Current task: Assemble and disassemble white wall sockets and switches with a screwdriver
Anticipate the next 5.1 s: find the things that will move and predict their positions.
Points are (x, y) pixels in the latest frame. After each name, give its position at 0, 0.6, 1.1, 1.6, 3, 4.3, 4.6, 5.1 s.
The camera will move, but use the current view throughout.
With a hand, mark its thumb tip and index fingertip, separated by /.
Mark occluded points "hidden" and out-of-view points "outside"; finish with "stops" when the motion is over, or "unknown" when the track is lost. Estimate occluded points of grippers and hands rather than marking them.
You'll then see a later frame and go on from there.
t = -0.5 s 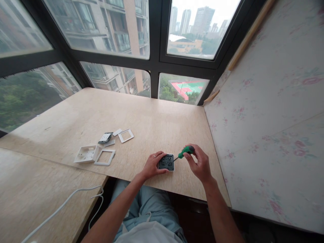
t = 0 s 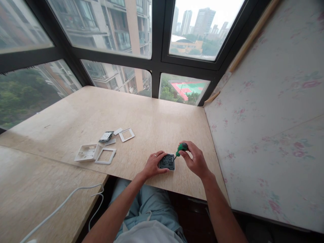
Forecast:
green-handled screwdriver: (180, 151) (179, 151) (177, 153) (180, 153) (180, 153) (190, 162) stops
right hand: (181, 151)/(180, 146) (177, 152)/(181, 148) (175, 152)/(177, 150) (176, 153)/(179, 149) (173, 150)/(183, 151) (201, 154)/(199, 161) (201, 156)/(199, 162) (201, 157)/(199, 163)

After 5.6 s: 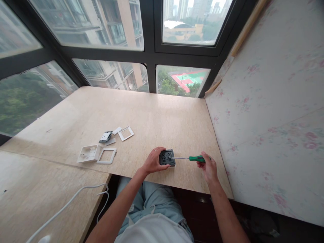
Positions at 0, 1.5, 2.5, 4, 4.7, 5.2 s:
green-handled screwdriver: (191, 159) (188, 155) (195, 156) (176, 146) (178, 150) (175, 152)
right hand: (202, 152)/(201, 158) (199, 149)/(198, 154) (200, 153)/(201, 154) (176, 147)/(173, 140) (173, 152)/(181, 151) (178, 152)/(172, 144)

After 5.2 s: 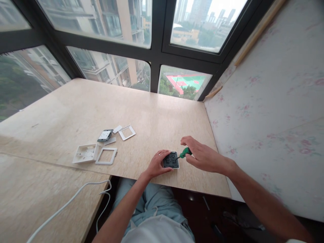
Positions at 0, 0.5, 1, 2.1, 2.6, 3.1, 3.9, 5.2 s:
green-handled screwdriver: (185, 153) (184, 152) (187, 151) (198, 156) (204, 159) (204, 164) (200, 160) (203, 161)
dark square socket module: (171, 160) (170, 160) (171, 160) (172, 159) (169, 153) (172, 160) stops
left hand: (173, 170)/(172, 152) (172, 169)/(172, 152) (173, 171)/(170, 151) (172, 167)/(177, 151) (170, 161)/(171, 144) (173, 168)/(177, 152) (172, 168)/(176, 155) (173, 168)/(175, 154)
right hand: (188, 153)/(181, 146) (185, 153)/(181, 147) (179, 150)/(190, 150) (200, 151)/(202, 154) (212, 154)/(211, 157) (211, 161)/(210, 163) (208, 158)/(208, 160) (207, 159)/(208, 159)

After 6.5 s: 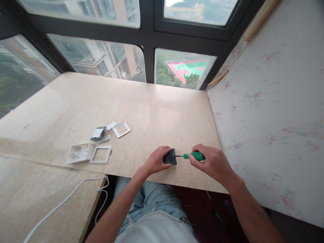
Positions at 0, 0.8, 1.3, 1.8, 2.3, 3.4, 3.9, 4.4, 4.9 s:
green-handled screwdriver: (191, 156) (181, 148) (182, 154) (179, 152) (184, 154) (179, 154) (181, 154) (184, 157) (184, 160)
right hand: (191, 155)/(194, 156) (181, 149)/(181, 147) (186, 157)/(181, 157) (172, 155)/(182, 150) (184, 153)/(186, 153) (178, 152)/(180, 145) (177, 150)/(188, 149) (180, 157)/(185, 155) (188, 163)/(180, 151)

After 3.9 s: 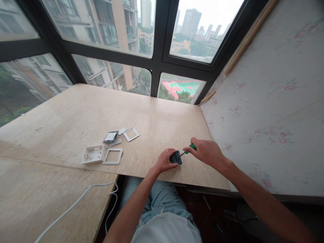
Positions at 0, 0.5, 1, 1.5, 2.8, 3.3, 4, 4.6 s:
left hand: (177, 165)/(178, 151) (177, 166)/(178, 151) (176, 165)/(179, 150) (177, 166)/(177, 148) (173, 166)/(172, 147) stops
right hand: (186, 146)/(193, 146) (189, 151)/(192, 151) (195, 155)/(188, 147) (196, 153)/(189, 143) (188, 146)/(186, 142) (188, 147)/(186, 140) (185, 147)/(186, 140) (185, 145)/(187, 140)

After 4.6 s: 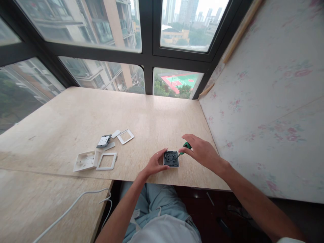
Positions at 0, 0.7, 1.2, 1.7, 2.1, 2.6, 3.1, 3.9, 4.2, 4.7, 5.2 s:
green-handled screwdriver: (185, 148) (185, 149) (185, 150) (185, 152) (185, 149) (195, 141) (191, 149) (188, 151) stops
left hand: (169, 168)/(167, 149) (169, 168)/(167, 149) (169, 168)/(167, 150) (169, 168)/(167, 149) (169, 168)/(167, 149) (169, 170)/(167, 148) (169, 170)/(167, 150) (169, 169)/(167, 150) (169, 170)/(168, 150) (150, 160)/(146, 149) (116, 163)/(117, 161)
right hand: (178, 148)/(181, 141) (182, 146)/(186, 143) (181, 146)/(185, 146) (185, 153)/(181, 150) (179, 148)/(189, 147) (204, 141)/(204, 142) (194, 154)/(198, 154) (191, 156)/(194, 156) (189, 158)/(193, 156) (188, 159)/(192, 156) (187, 158)/(190, 156)

